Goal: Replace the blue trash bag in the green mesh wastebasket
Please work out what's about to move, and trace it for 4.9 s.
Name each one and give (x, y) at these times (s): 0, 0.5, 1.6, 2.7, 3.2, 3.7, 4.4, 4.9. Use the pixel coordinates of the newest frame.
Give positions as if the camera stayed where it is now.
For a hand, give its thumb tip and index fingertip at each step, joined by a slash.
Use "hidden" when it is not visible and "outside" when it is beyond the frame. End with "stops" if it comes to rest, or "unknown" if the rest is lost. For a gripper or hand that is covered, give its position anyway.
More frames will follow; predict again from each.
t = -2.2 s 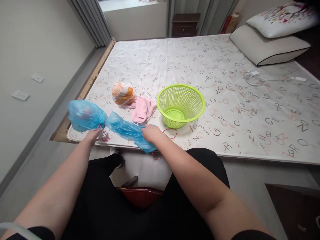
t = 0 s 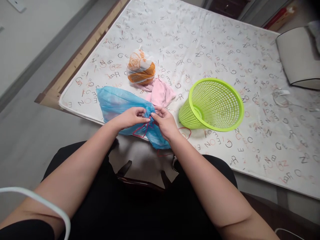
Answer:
blue drawstring trash bag: (122, 108) (123, 108) (122, 109) (122, 104) (122, 104) (124, 101) (128, 102) (128, 107)
left hand: (151, 120)/(147, 119) (147, 111)/(143, 111) (149, 113)/(143, 109) (140, 102)/(134, 100) (134, 95)/(138, 101) (130, 93)/(139, 98) (147, 107)/(148, 112) (135, 103)/(136, 98)
right hand: (150, 113)/(152, 109) (155, 115)/(154, 112) (149, 118)/(149, 113) (147, 121)/(146, 123) (147, 122)/(148, 125) (149, 115)/(149, 118) (144, 119)/(146, 112) (156, 110)/(153, 109)

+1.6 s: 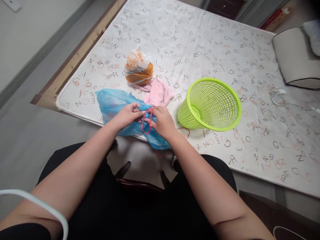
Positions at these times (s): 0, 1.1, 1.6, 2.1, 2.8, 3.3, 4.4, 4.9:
blue drawstring trash bag: (119, 109) (118, 106) (118, 106) (120, 103) (123, 104) (124, 109) (124, 111) (127, 111)
left hand: (147, 113)/(141, 109) (138, 102)/(132, 101) (132, 96)/(136, 101) (128, 94)/(137, 98) (145, 107)/(147, 112) (133, 104)/(134, 98) (131, 95)/(135, 105) (112, 88)/(122, 97)
right hand: (147, 118)/(147, 113) (145, 122)/(145, 123) (146, 122)/(146, 125) (148, 115)/(147, 118) (142, 119)/(144, 113) (154, 110)/(151, 109) (154, 110)/(152, 108) (159, 107)/(161, 111)

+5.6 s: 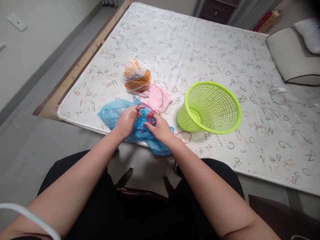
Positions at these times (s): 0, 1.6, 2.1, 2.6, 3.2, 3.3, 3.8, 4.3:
blue drawstring trash bag: (122, 118) (127, 116) (129, 116) (129, 117) (125, 116) (127, 115) (125, 113) (128, 116)
left hand: (136, 110)/(145, 108) (148, 132)/(149, 114) (133, 119)/(139, 108) (139, 111)/(139, 116) (141, 114)/(137, 119) (130, 106)/(129, 109) unknown
right hand: (145, 123)/(147, 118) (155, 117)/(149, 112) (158, 110)/(158, 106) (154, 112)/(159, 114) (148, 117)/(148, 118) (152, 114)/(152, 116) (154, 117)/(155, 119) (151, 115)/(150, 120)

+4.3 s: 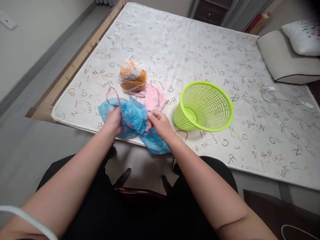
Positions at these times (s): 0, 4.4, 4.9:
blue drawstring trash bag: (125, 116) (110, 112) (118, 110)
bundle of light blue cloth and orange-white plastic: hidden (150, 126) (146, 138)
left hand: (127, 107)/(126, 108) (106, 93)/(102, 88) (132, 127)/(133, 121)
right hand: (147, 115)/(146, 120) (152, 124)/(150, 109) (147, 137)/(139, 121)

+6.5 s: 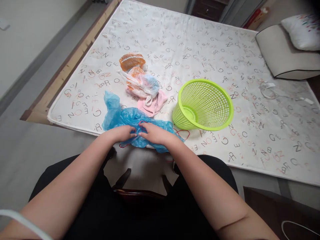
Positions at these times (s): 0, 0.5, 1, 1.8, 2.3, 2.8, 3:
left hand: (137, 135)/(136, 134) (137, 134)/(138, 132) (137, 135)/(139, 128) (138, 135)/(137, 130) (138, 135)/(137, 131) (138, 136)/(138, 135) (138, 136)/(138, 134)
right hand: (140, 134)/(139, 125) (136, 133)/(134, 125) (135, 129)/(134, 124) (144, 119)/(143, 114) (142, 120)/(140, 117) (136, 130)/(131, 129) (136, 129)/(132, 128)

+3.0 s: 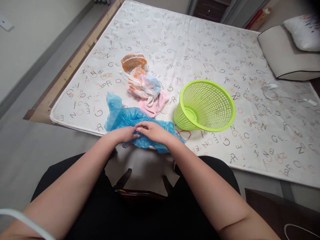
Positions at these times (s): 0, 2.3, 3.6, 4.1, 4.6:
blue drawstring trash bag: (161, 137) (147, 133) (130, 115) (141, 123) (136, 150)
blue drawstring trash bag: (121, 117) (100, 109) (92, 125) stops
left hand: (139, 136)/(139, 134) (121, 113)/(117, 100) (116, 101)/(122, 103) (126, 111)/(123, 106) unknown
right hand: (137, 129)/(133, 128) (153, 109)/(158, 97) (145, 122)/(144, 121) (160, 105)/(159, 104) (163, 137)/(157, 132)

